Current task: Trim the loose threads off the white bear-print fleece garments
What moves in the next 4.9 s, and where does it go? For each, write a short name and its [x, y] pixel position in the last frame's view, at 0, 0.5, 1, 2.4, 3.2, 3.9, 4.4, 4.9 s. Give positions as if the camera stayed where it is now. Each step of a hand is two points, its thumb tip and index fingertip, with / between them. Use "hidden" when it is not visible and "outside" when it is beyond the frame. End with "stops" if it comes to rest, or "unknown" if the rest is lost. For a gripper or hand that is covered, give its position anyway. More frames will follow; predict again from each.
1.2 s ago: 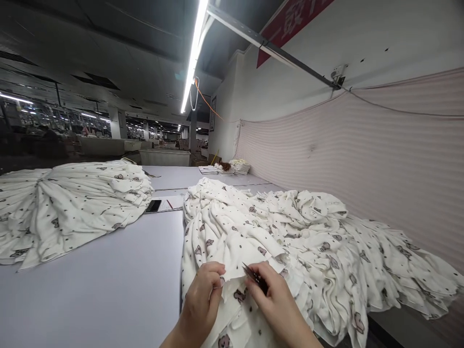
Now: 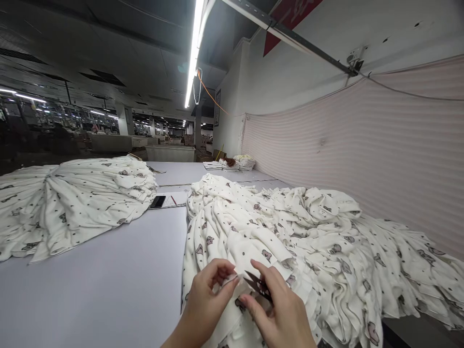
black thread snips: [258, 286] [255, 282] [261, 286] [295, 265] [296, 259] [287, 284] [280, 274] [281, 277]
white bear-print fleece garment: [232, 266] [233, 257] [233, 259] [250, 261] [255, 249] [255, 257] [251, 250] [252, 249]
left hand: [235, 275]/[234, 274] [239, 270]/[237, 267] [246, 274]/[243, 274] [251, 241]/[251, 236] [255, 283]/[256, 258] [253, 269]/[266, 269] [263, 267]/[261, 274] [265, 260]/[266, 266]
right hand: [253, 285]/[248, 269] [249, 282]/[239, 272] [251, 284]/[247, 274] [289, 261]/[283, 263] [286, 253]/[286, 259] [284, 285]/[273, 275] [268, 266]/[264, 270] [272, 274]/[266, 262]

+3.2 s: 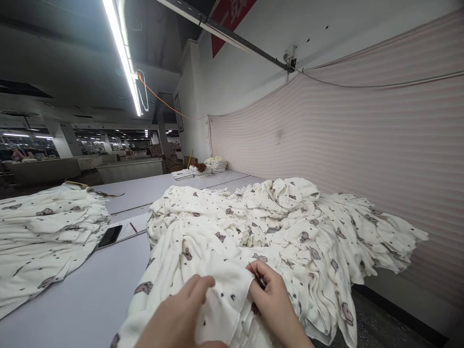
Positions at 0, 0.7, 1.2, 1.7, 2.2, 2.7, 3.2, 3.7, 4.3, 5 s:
black thread snips: [259, 279] [247, 324] [236, 315] [240, 317] [241, 314] [240, 326] [270, 294] [249, 308] [248, 332] [223, 328]
white bear-print fleece garment: [210, 282] [207, 299] [201, 291] [203, 289] [206, 287] [205, 293] [215, 287] [216, 299] [206, 301] [203, 296]
left hand: [213, 334]/[213, 294] [204, 318]/[219, 315] [215, 313]/[216, 321] [216, 302]/[222, 306] [224, 308]/[231, 305] [201, 321]/[214, 328] [223, 289]/[223, 288] [184, 274]/[180, 289] [197, 326]/[209, 331] [203, 322]/[206, 327]
right hand: [247, 274]/[247, 283] [243, 328]/[232, 316] [221, 310]/[218, 315] [227, 318]/[222, 299] [225, 313]/[218, 323] [235, 328]/[225, 318] [261, 289]/[255, 293] [243, 313]/[236, 300] [237, 334]/[228, 320] [224, 336]/[217, 313]

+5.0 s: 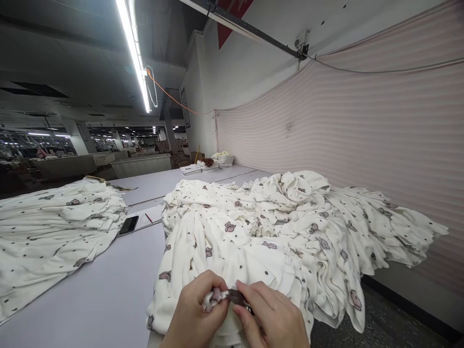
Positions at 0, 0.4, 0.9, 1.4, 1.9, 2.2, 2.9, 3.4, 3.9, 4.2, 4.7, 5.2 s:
black thread snips: [240, 300] [242, 301] [217, 308] [204, 326] [207, 314] [260, 319] [279, 322] [270, 337] [255, 341] [246, 344] stops
white bear-print fleece garment: [221, 274] [216, 273] [199, 284] [187, 291] [180, 308] [165, 324] [207, 289] [207, 295] [207, 299] [208, 299] stops
left hand: [223, 295]/[225, 299] [225, 288]/[225, 296] [200, 305]/[206, 303] [185, 310]/[191, 313] [169, 305]/[177, 305] [105, 255]/[125, 259] unknown
right hand: [242, 306]/[235, 288] [233, 299]/[230, 286] [207, 304]/[202, 303] [190, 322]/[190, 308] [201, 318]/[200, 315] [248, 307]/[253, 290] [268, 316]/[267, 287] [257, 322]/[248, 316] [245, 342]/[238, 321] [238, 341]/[231, 326] stops

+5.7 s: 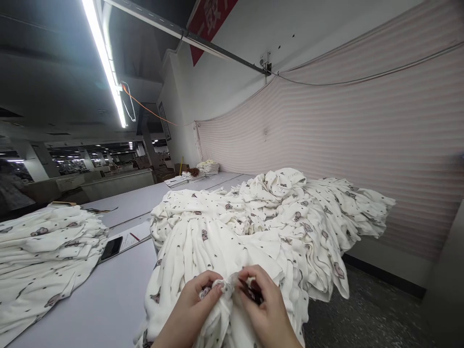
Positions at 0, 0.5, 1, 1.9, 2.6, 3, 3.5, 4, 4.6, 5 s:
black thread snips: [252, 292] [247, 276] [244, 292] [288, 284] [281, 285] [257, 294] [251, 310] [249, 284] [243, 283] [239, 291]
white bear-print fleece garment: [214, 276] [216, 272] [216, 271] [190, 284] [221, 278] [220, 279] [217, 284] [216, 282] stops
left hand: [224, 281]/[226, 290] [228, 280]/[230, 289] [229, 282]/[233, 288] [105, 246]/[111, 243] [220, 262]/[226, 261] [215, 304]/[227, 295] [211, 304]/[220, 306] [222, 284]/[220, 302] [222, 282]/[226, 280] [222, 284]/[225, 281]
right hand: [239, 285]/[235, 277] [234, 275]/[236, 284] [233, 291]/[224, 284] [276, 274]/[269, 266] [259, 277]/[257, 265] [250, 297]/[245, 292] [241, 311]/[230, 304] [243, 287]/[239, 289] [231, 278]/[230, 284] [227, 287]/[222, 286]

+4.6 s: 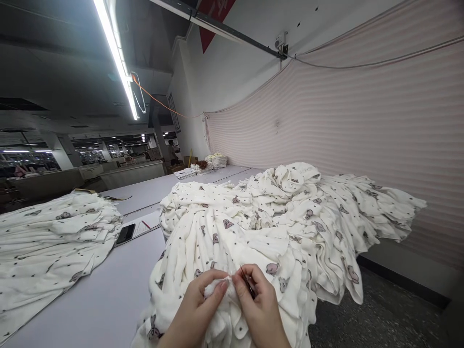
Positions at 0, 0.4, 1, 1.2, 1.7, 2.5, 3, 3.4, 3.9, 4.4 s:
black thread snips: [249, 284] [244, 291] [267, 283] [286, 297] [283, 295] [275, 286] [272, 292] [261, 312] [262, 297] [247, 306]
white bear-print fleece garment: [219, 276] [221, 276] [223, 291] [182, 303] [205, 303] [221, 272] [216, 284] [215, 286] [212, 284] [209, 276]
left hand: [227, 280]/[231, 278] [227, 283]/[230, 279] [192, 256]/[191, 260] [96, 234]/[92, 242] [172, 255]/[176, 264] [177, 277]/[171, 282] [241, 305]/[244, 298] [234, 303]/[234, 305] [229, 302]/[230, 302] [224, 284]/[229, 282]
right hand: [236, 277]/[235, 283] [232, 286]/[227, 284] [254, 280]/[251, 278] [273, 288]/[272, 288] [271, 290]/[265, 275] [275, 285]/[267, 265] [258, 287]/[260, 305] [256, 314]/[248, 310] [250, 306]/[244, 294] [242, 298]/[233, 281]

